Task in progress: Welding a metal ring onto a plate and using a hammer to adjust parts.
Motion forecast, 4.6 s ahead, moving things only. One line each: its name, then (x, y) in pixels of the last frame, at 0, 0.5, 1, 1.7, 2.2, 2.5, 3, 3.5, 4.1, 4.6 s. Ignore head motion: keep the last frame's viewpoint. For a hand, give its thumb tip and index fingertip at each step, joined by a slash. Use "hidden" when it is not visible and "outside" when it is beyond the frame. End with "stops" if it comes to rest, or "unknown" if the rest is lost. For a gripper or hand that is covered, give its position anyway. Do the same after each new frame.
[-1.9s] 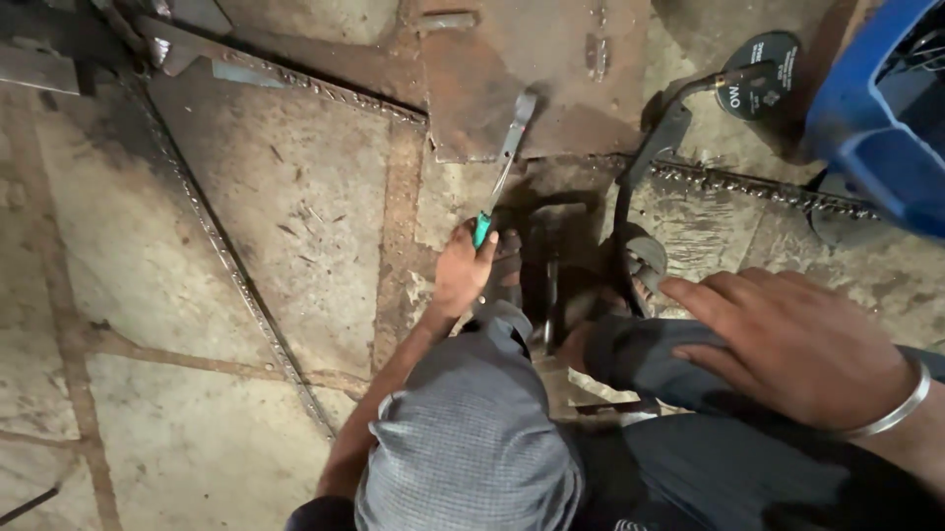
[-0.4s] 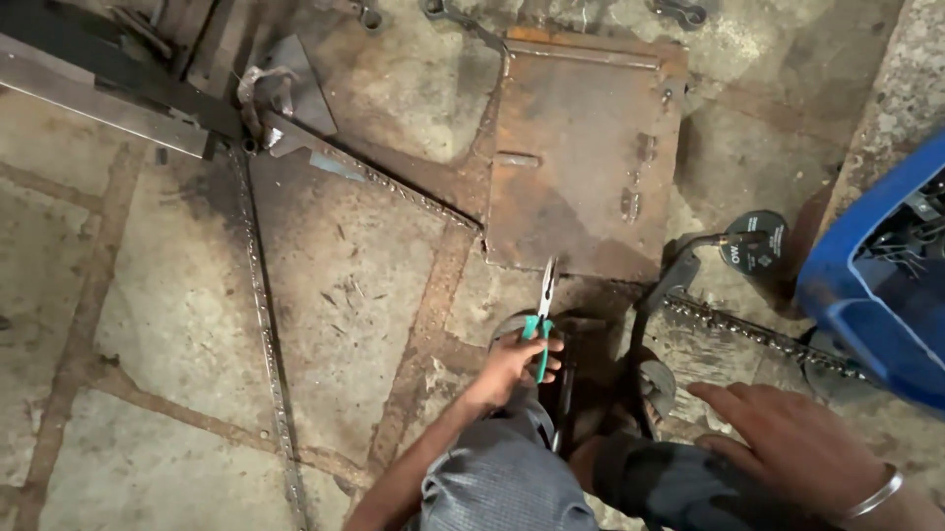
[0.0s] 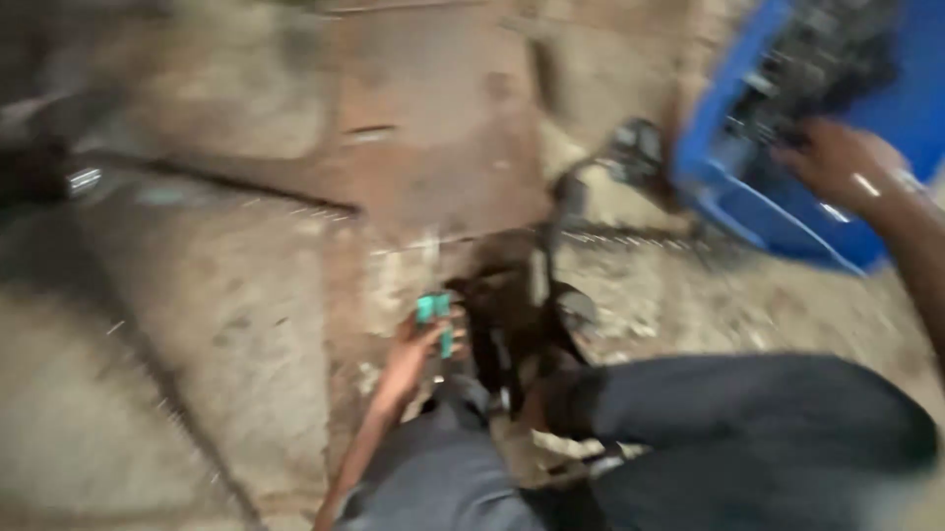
long-nose pliers with teal handles: (433, 295) (437, 292) (423, 284) (408, 279) (442, 281) (442, 279) (449, 275) (433, 282) (446, 275) (462, 268)
looped metal strip clamp: hidden hidden hidden (424, 168) (423, 192) (417, 192) (430, 195) (418, 185) (420, 175) (425, 171)
left hand: (442, 322)/(447, 307) (441, 322)/(444, 305) (434, 315)/(434, 301) (421, 308)/(425, 289) (449, 314)/(453, 299) (451, 313)/(456, 302) (457, 311)/(462, 295) (437, 319)/(445, 300) (449, 313)/(456, 301) (466, 309)/(472, 298)
right hand: (765, 165)/(787, 160) (734, 71)/(790, 28) (775, 92)/(784, 77) (425, 214)/(421, 189) (416, 198)/(412, 147) (414, 204)/(408, 154) (425, 196)/(424, 154) (436, 187)/(417, 187) (461, 264)/(477, 270) (479, 300)/(485, 287)

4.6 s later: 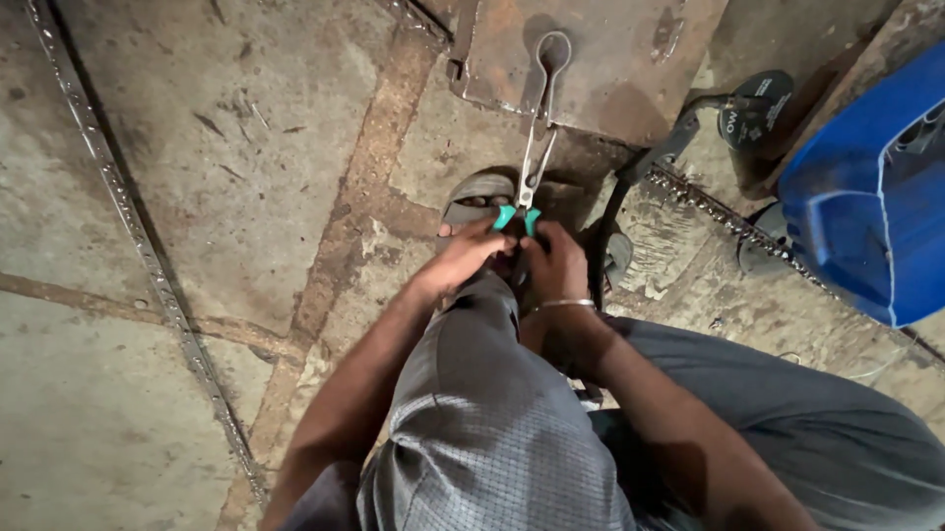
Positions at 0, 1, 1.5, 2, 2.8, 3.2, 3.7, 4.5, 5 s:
metal-handled hammer: (532, 256) (532, 256) (532, 256) (532, 256) (532, 256) (539, 251) (546, 245) (624, 160) (712, 204)
left hand: (506, 243)/(513, 233) (514, 228)/(524, 214) (515, 224)/(531, 217) (523, 220)/(529, 223) (524, 205)/(529, 226) (513, 202)/(530, 232) (520, 211)/(537, 227) (520, 210)/(524, 232) (518, 211)/(521, 233)
right hand: (525, 242)/(537, 231) (530, 227)/(541, 216) (530, 225)/(538, 213) (528, 225)/(540, 213) (589, 196)/(595, 211) (539, 249)/(568, 233) (517, 266)/(527, 261) (590, 226)/(594, 233) (623, 191)/(627, 191)

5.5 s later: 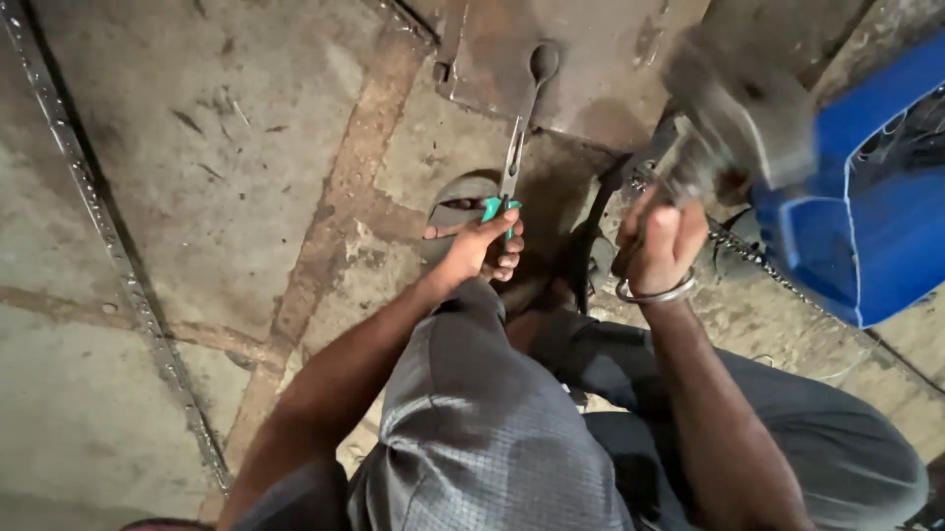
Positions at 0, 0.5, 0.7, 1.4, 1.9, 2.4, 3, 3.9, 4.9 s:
looped metal strip clamp: (542, 72) (554, 69) (549, 72) (554, 75) (546, 80) (556, 87) (543, 84) (547, 94) (550, 93)
metal-handled hammer: (715, 136) (650, 140) (620, 202) (608, 194) (588, 137) (648, 153) (532, 217) stops
black MIG welding torch: (650, 150) (650, 150) (650, 150) (650, 150) (650, 150) (650, 150) (650, 150) (619, 189) (612, 181)
right hand: (665, 199)/(637, 209) (607, 207)/(592, 224) (580, 252)/(572, 264) (569, 246)/(564, 257) (601, 199)/(615, 210) (618, 202)/(607, 221) (643, 169)/(676, 171) (640, 234)/(642, 249) (645, 219)/(639, 248)

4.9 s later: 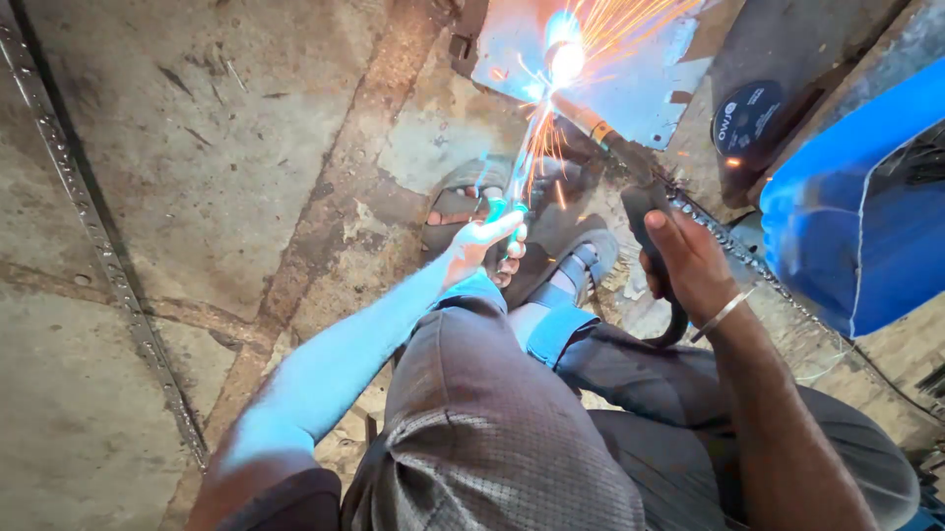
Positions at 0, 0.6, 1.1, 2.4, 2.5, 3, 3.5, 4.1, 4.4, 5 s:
long-nose pliers with teal handles: (514, 192) (515, 191) (512, 194) (513, 190) (512, 190) (496, 182) (439, 151) (474, 149) (492, 144) (497, 140)
looped metal strip clamp: (561, 69) (566, 68) (565, 72) (569, 72) (571, 73) (552, 61) (537, 59) (565, 35) (583, 20) (583, 34)
black MIG welding torch: (644, 184) (645, 183) (643, 183) (692, 157) (680, 150) (642, 150) stops
left hand: (519, 215)/(517, 234) (520, 214)/(520, 233) (516, 214)/(519, 234) (518, 213)/(517, 234) (517, 212)/(514, 234) (508, 202)/(501, 223) (439, 180)/(409, 165) (491, 187)/(441, 157) (501, 174)/(472, 168) (489, 164)/(482, 178)
right hand: (655, 215)/(645, 244) (658, 215)/(647, 237) (657, 215)/(640, 238) (678, 162)/(696, 164) (653, 164)/(692, 165) (585, 219)/(617, 205) (597, 209)/(620, 201) (606, 196)/(634, 191) (570, 202)/(585, 195) (495, 203)/(484, 203)

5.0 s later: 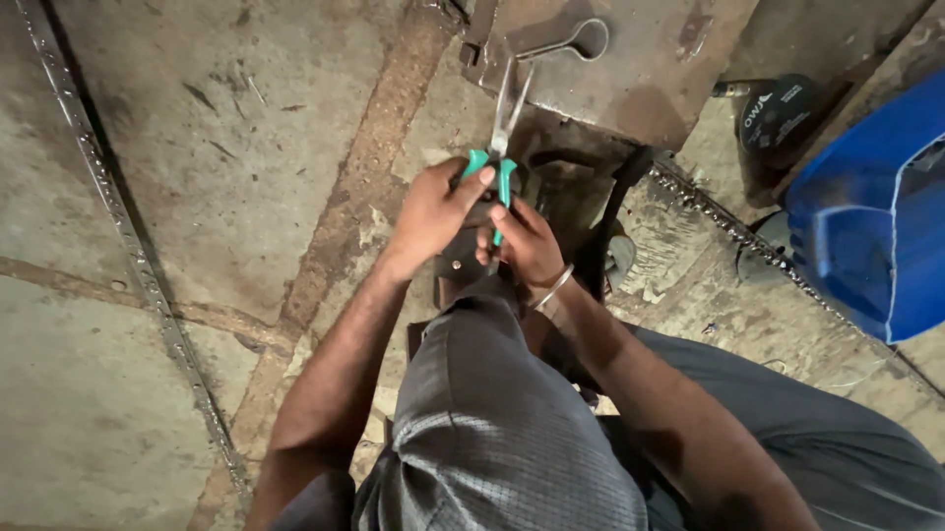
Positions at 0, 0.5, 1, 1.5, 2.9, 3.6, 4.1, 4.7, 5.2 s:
long-nose pliers with teal handles: (498, 148) (504, 141) (507, 144) (529, 150) (539, 140) (557, 150) (563, 154) (565, 153) (551, 159)
looped metal strip clamp: (577, 41) (596, 50) (599, 48) (622, 31) (631, 49) (632, 44) (631, 45) (632, 47) (604, 45)
left hand: (488, 171)/(483, 184) (486, 162)/(472, 159) (491, 166)/(477, 161) (511, 174)/(498, 174) (524, 157)/(510, 159) (545, 171)/(544, 170) (549, 191)/(566, 192) (552, 194)/(570, 191) (555, 192)/(561, 197)
right hand: (497, 209)/(487, 209) (488, 202)/(477, 204) (493, 205)/(478, 204) (508, 211)/(497, 209) (525, 200)/(517, 202) (543, 209)/(533, 209) (550, 210)/(537, 203) (553, 206)/(538, 200) (599, 208)/(578, 225)

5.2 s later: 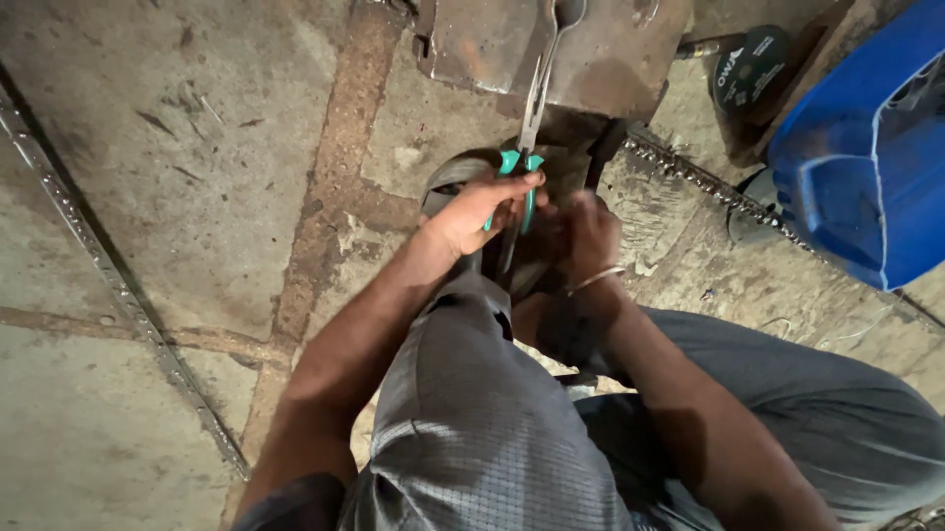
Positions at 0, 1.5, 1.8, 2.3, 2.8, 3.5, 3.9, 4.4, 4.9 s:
long-nose pliers with teal handles: (526, 145) outside outside outside outside outside outside outside outside
looped metal strip clamp: (565, 21) outside outside outside outside hidden hidden outside outside
metal-handled hammer: (514, 239) (530, 215) (547, 218) outside outside outside outside outside outside
left hand: (532, 178)/(541, 182) (403, 21)/(386, 37) outside (364, 5)/outside (353, 9)/outside (364, 12)/outside (362, 29)/(341, 7) (346, 23)/(325, 11) (373, 55)/(355, 39)
right hand: (582, 190)/(564, 209) (513, 228)/(539, 221) (521, 255)/(527, 254) outside outside outside outside/(585, 24) outside (647, 33)/(625, 67)

